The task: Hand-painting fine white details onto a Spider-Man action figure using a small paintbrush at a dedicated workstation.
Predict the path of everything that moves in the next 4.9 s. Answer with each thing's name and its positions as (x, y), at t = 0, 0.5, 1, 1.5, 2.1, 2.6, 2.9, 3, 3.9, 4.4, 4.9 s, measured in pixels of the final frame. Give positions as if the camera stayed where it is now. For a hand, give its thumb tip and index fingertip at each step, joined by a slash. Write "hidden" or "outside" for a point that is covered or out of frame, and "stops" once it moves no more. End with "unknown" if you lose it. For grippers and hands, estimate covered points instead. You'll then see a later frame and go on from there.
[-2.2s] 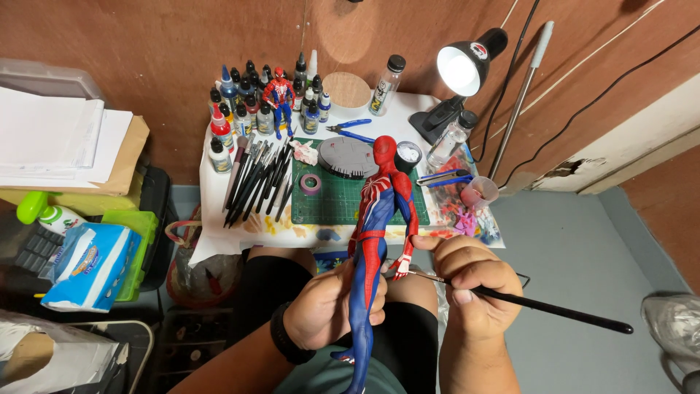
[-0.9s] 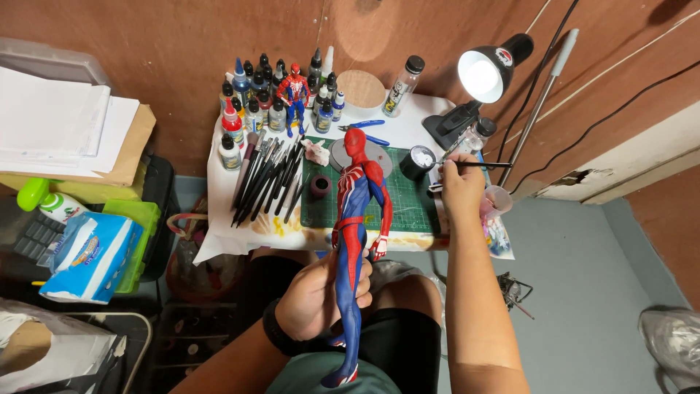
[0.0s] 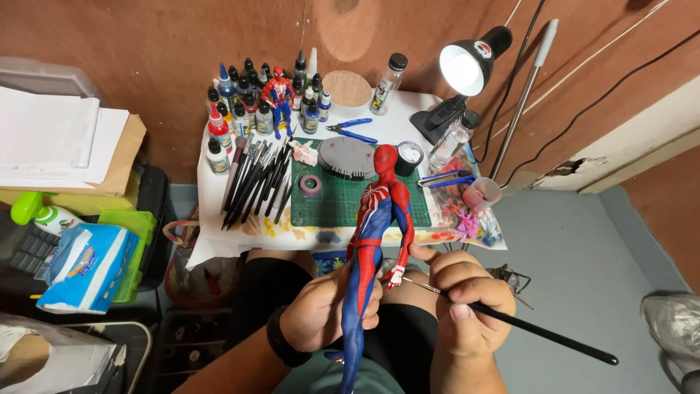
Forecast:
fine black-handled paintbrush: (507, 318) (509, 335) (512, 334) (508, 335) (508, 337) (508, 336) (510, 335) (508, 336) (512, 333) stops
left hand: (350, 265)/(364, 285) (361, 271)/(375, 280) (361, 275)/(373, 280) (359, 272)/(373, 281) (358, 270)/(375, 282) (358, 270)/(374, 281) (360, 273)/(375, 281) (360, 272)/(373, 283) (358, 267)/(373, 284) (357, 269)/(370, 286) (356, 268)/(379, 282)

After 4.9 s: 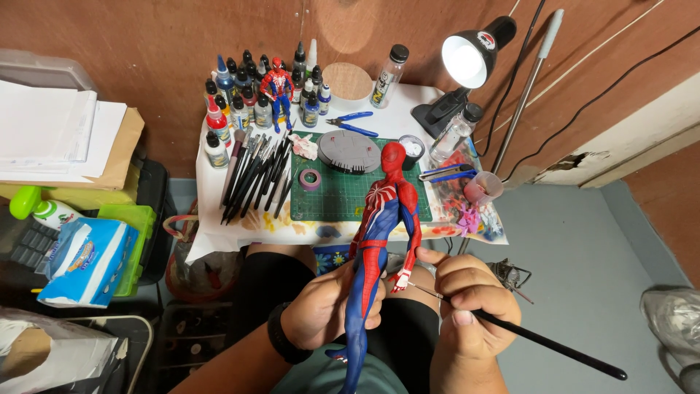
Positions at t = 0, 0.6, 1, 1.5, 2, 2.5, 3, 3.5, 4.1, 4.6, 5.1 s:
large Spider-Man figure: (372, 248) (372, 248) (372, 245) (373, 244) (372, 244) (372, 245) (372, 245) (372, 245) (372, 245) (372, 245) (360, 239)
fine black-handled paintbrush: (516, 328) (514, 331) (512, 332) (508, 332) (508, 332) (507, 333) (505, 333) (504, 335) (503, 333) (505, 333) (528, 255)
left hand: (356, 264)/(379, 279) (356, 263)/(373, 279) (361, 270)/(374, 276) (360, 265)/(371, 279) (361, 267)/(372, 278) (359, 266)/(375, 275) (360, 267)/(375, 274) (359, 268)/(376, 272) (359, 265)/(376, 272) (359, 264)/(375, 273) (355, 257)/(352, 280)
right hand: (460, 311)/(456, 307) (455, 312)/(453, 306) (453, 308)/(451, 302) (449, 309)/(446, 305) (449, 309)/(446, 304) (450, 310)/(447, 306) (447, 308)/(445, 306) (447, 312)/(442, 306) (447, 312)/(443, 308) (448, 311)/(445, 307) (488, 231)/(491, 236)

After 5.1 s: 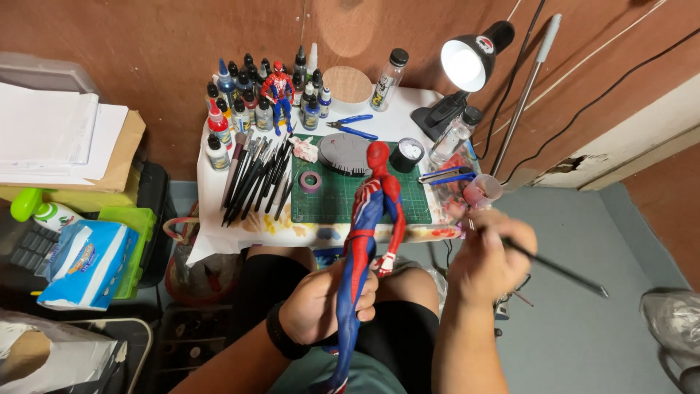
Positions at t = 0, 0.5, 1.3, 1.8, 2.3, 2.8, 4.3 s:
large Spider-Man figure: (360, 239) (341, 225) (348, 230) (368, 241) stops
fine black-handled paintbrush: (527, 254) (463, 157) (508, 241) (500, 299) (498, 307) (497, 311) (496, 314)
left hand: (355, 257)/(352, 279) (339, 251)/(355, 262) (342, 256)/(358, 268) (359, 263)/(376, 278) (360, 261)/(375, 275) (359, 261)/(382, 272) (357, 259)/(383, 268)
right hand: (488, 231)/(490, 235) (441, 153)/(439, 151) (476, 239)/(471, 236) (451, 294)/(445, 287) (441, 293)/(436, 287) stops

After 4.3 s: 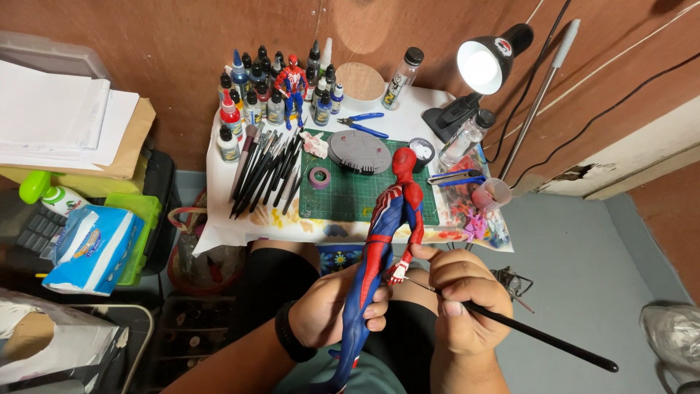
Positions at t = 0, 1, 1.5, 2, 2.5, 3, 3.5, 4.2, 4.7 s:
fine black-handled paintbrush: (507, 322) (508, 323) (507, 324) (519, 326) (517, 333) (512, 339) (515, 337) (510, 341) (518, 315)
left hand: (365, 260)/(391, 269) (364, 261)/(385, 273) (364, 259)/(386, 273) (361, 259)/(372, 279) (359, 263)/(377, 276) stops
right hand: (448, 300)/(445, 297) (450, 303)/(446, 299) (449, 303)/(445, 299) (465, 311)/(459, 308) (460, 315)/(457, 310) (457, 321)/(455, 314) (459, 315)/(457, 310) (455, 321)/(453, 315) (466, 296)/(465, 290)

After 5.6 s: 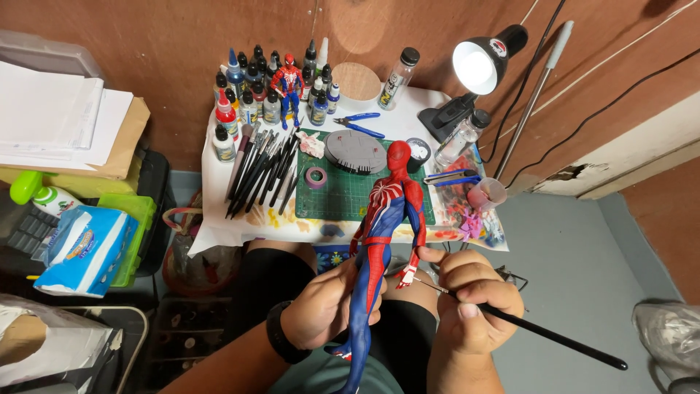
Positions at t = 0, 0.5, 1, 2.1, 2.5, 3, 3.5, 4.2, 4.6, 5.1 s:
large Spider-Man figure: (376, 244) (375, 243) (371, 245) (334, 218) (334, 222) (332, 219) (360, 224) (371, 231) stops
fine black-handled paintbrush: (517, 321) (516, 318) (518, 292) (470, 159) (468, 157) (500, 185) (516, 316) (471, 334) (462, 334) (458, 333)
left hand: (364, 275)/(376, 278) (361, 267)/(375, 276) (346, 264)/(367, 250) (315, 237)/(324, 208) (318, 241)/(326, 209) (313, 238)/(322, 210) (350, 248)/(365, 262) (367, 265)/(384, 286) (367, 267)/(392, 276) (366, 264)/(394, 273)
right hand: (464, 302)/(463, 298) (464, 303)/(462, 298) (483, 292)/(476, 290) (447, 154)/(445, 152) (447, 156)/(445, 152) (475, 172)/(476, 171) (477, 299)/(481, 291) (450, 312)/(457, 309) (440, 309)/(447, 309) (436, 306)/(442, 307)

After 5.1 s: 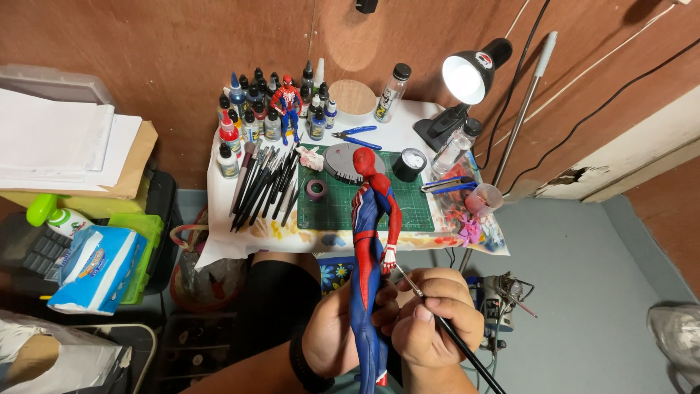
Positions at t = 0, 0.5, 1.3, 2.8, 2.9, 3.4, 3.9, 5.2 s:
left hand: (362, 269)/(390, 277) (362, 269)/(377, 303) (362, 269)/(389, 293) (363, 269)/(389, 293) (362, 268)/(379, 298) (362, 268)/(387, 289) (364, 269)/(384, 299) (366, 269)/(386, 290)

